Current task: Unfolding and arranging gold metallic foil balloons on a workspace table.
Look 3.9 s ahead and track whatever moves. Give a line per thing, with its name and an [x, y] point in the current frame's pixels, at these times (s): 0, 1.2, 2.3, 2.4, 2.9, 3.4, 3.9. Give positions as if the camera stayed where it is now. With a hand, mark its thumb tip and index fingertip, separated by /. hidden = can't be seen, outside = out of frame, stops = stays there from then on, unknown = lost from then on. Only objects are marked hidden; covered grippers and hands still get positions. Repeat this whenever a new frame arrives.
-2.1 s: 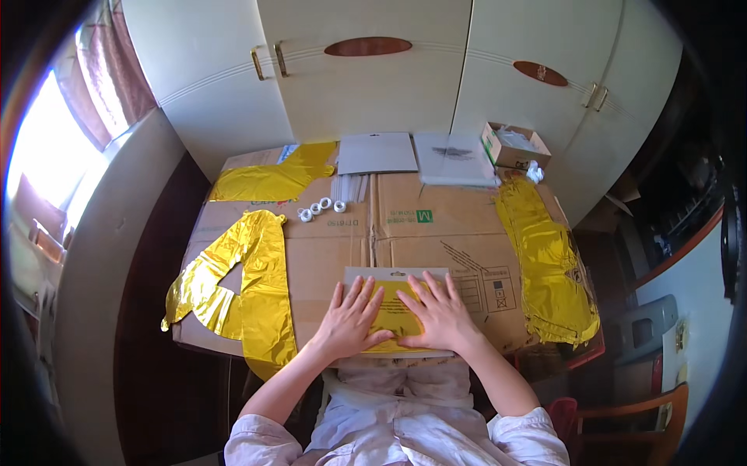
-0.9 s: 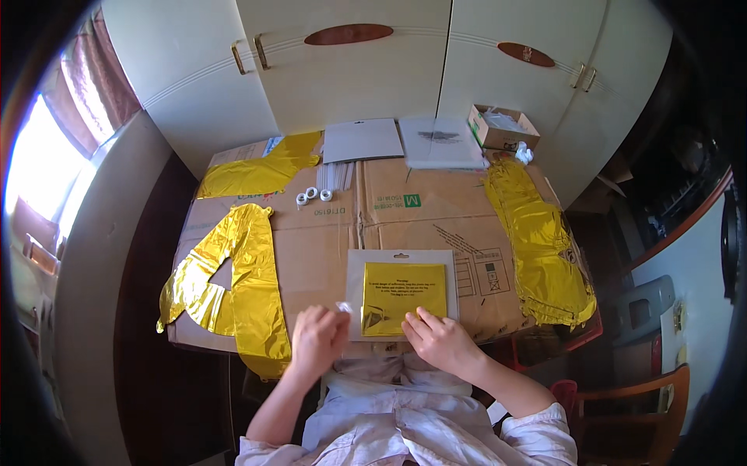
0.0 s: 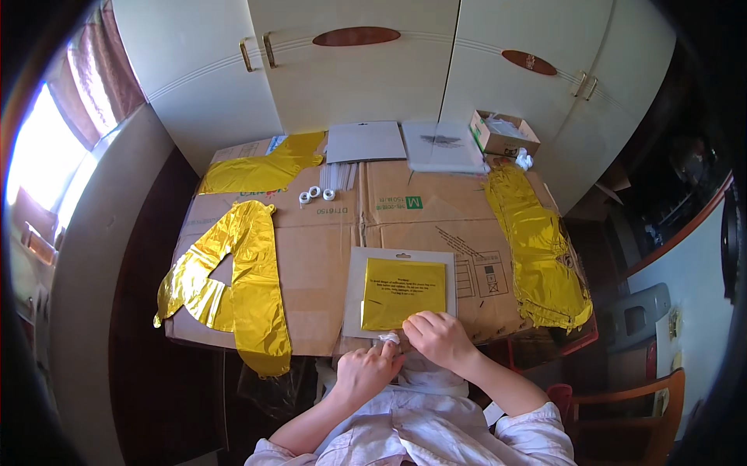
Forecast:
clear packet with folded gold balloon and card: [404, 294] [401, 289] [407, 290] [408, 290] [408, 289] [410, 288] [422, 284]
small white ribbon roll: [390, 339] [402, 314] hidden hidden hidden hidden hidden
left hand: [399, 358]/[387, 353] [396, 335]/[392, 334] [407, 347]/[394, 331] [396, 358]/[390, 339] [393, 302]/[391, 267] [390, 310]/[389, 271] [353, 183]/[351, 183]
right hand: [413, 331]/[415, 330] [418, 305]/[420, 304] [411, 327]/[411, 320] [408, 332]/[409, 323] [398, 298]/[408, 265] [405, 302]/[410, 269] [405, 305]/[414, 269]

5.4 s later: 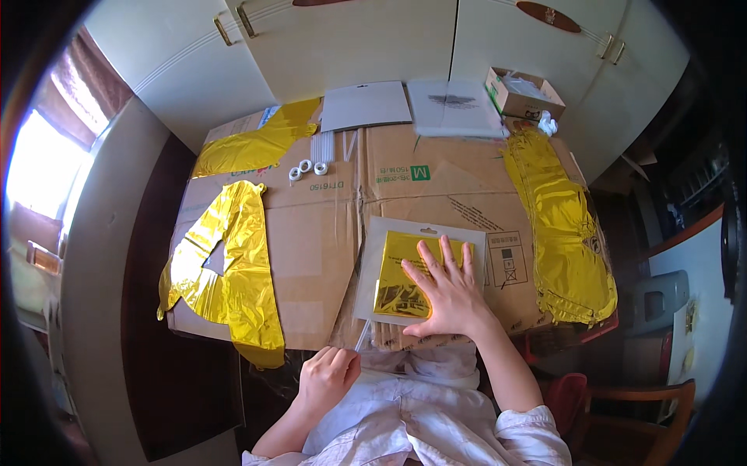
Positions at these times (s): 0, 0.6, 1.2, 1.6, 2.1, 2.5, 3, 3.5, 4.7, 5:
thin clear plastic straw: [363, 336] [373, 300] [373, 293] [377, 291] hidden hidden hidden hidden hidden hidden
left hand: [357, 358]/[351, 361] [372, 328]/[367, 324] [368, 323]/[365, 320] [368, 330]/[373, 319] [355, 343]/[368, 324] [356, 344]/[369, 321] [357, 345]/[371, 322] [374, 353]/[375, 330] [368, 344]/[368, 343] [368, 339]/[363, 343]

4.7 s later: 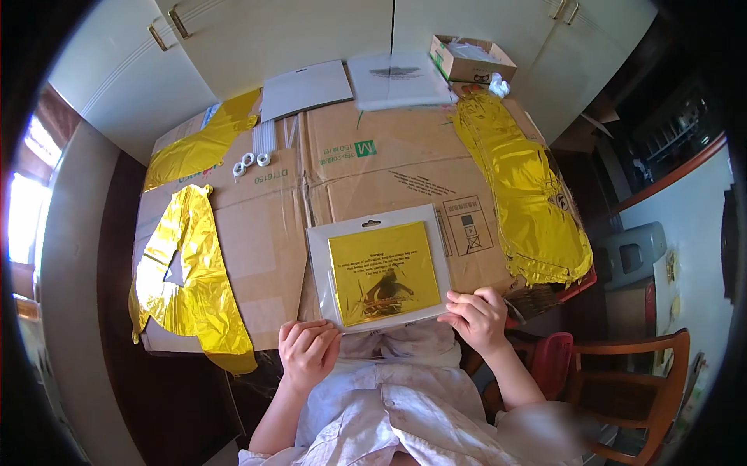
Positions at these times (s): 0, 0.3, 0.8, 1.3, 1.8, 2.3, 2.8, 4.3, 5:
left hand: [335, 334]/[334, 333] [335, 328]/[330, 334] [328, 324]/[323, 329] [395, 347]/[391, 316] [399, 350]/[396, 313] [399, 351]/[396, 313] [394, 349]/[395, 312] [389, 345]/[396, 312] [382, 350]/[381, 327]
right hand: [437, 317]/[452, 307] [439, 305]/[453, 308] [445, 297]/[452, 291] [431, 317]/[418, 304] [440, 319]/[422, 303] [457, 316]/[440, 299] [458, 316]/[440, 299] [400, 238]/[400, 219] [402, 227]/[410, 224]

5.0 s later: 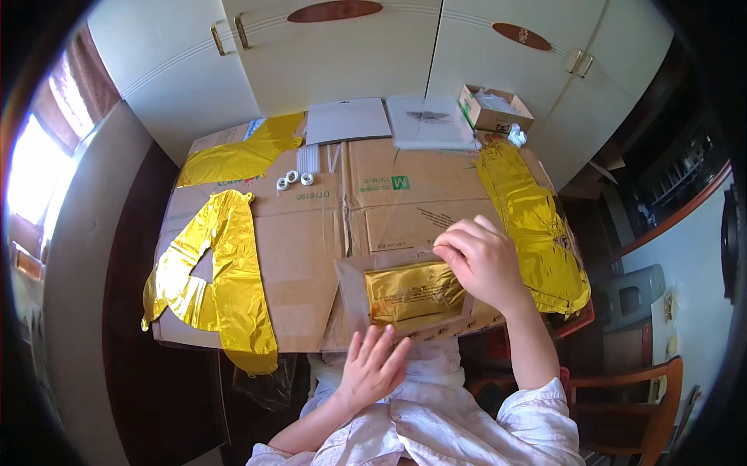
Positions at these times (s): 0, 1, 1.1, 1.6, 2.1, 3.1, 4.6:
clear packet with folded gold balloon and card: [409, 291] [417, 301] [416, 299] [413, 289] [418, 290] [419, 323] hidden
left hand: [399, 362]/[405, 339] [370, 327]/[360, 320] [370, 326]/[359, 320] [363, 324]/[360, 313] [369, 324]/[363, 303] [371, 342]/[371, 326] [415, 379]/[422, 366]

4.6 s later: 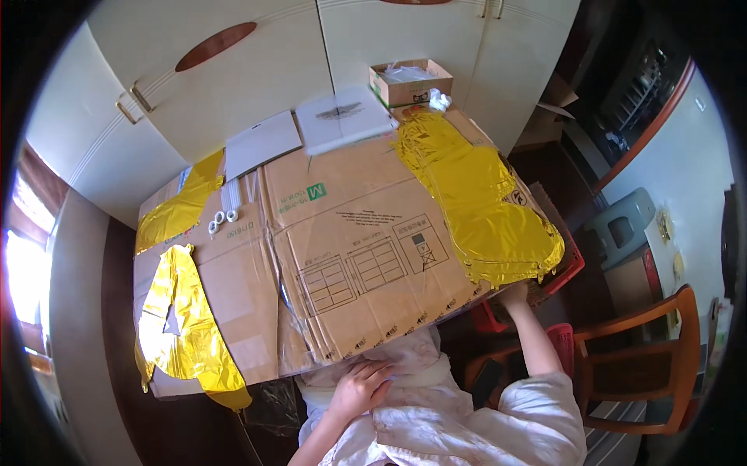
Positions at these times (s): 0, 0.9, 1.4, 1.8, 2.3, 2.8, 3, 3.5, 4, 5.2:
gold foil letter A balloon: [177, 305] [177, 305] [177, 305] [179, 305] [175, 307] [175, 320] [152, 308] [86, 343] [39, 326] [254, 275]
left hand: [391, 382]/[394, 368] [270, 398]/[271, 398] [253, 401]/[256, 398] [223, 410]/[222, 404] [221, 408]/[203, 394] [149, 362]/[149, 361] [105, 351]/[108, 353] unknown
right hand: [494, 283]/[500, 270] [353, 412]/[344, 409] [262, 395]/[245, 389] [257, 392]/[249, 386] [244, 387]/[245, 380] [226, 369]/[217, 354] [215, 336]/[204, 308] [215, 336]/[205, 307] [216, 337]/[203, 306] [340, 258]/[338, 222]

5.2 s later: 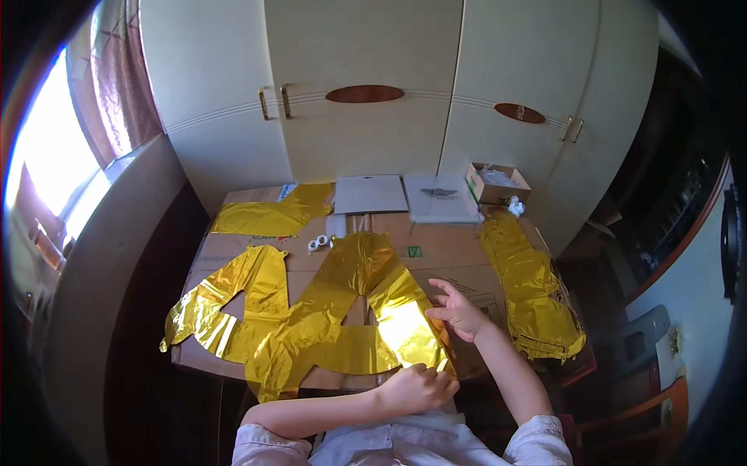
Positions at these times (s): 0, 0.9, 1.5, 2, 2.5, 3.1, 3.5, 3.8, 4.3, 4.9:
gold foil letter A balloon: [356, 297] [404, 300] [409, 292] stops
left hand: [436, 389]/[442, 380] [381, 346]/[382, 307] [383, 350]/[382, 314] [383, 353]/[383, 321] [381, 345]/[377, 308] [405, 345]/[405, 309] [403, 347]/[406, 317] [413, 344]/[419, 319] [501, 333]/[507, 316] [517, 313]/[516, 305]
right hand: [428, 307]/[428, 281] [467, 284]/[475, 269] [460, 186]/[460, 175] [441, 194]/[444, 184] [504, 240]/[493, 235] [627, 464]/[618, 453] [523, 309]/[525, 288] [514, 321]/[516, 309] [522, 310]/[521, 308] [566, 268]/[562, 271]

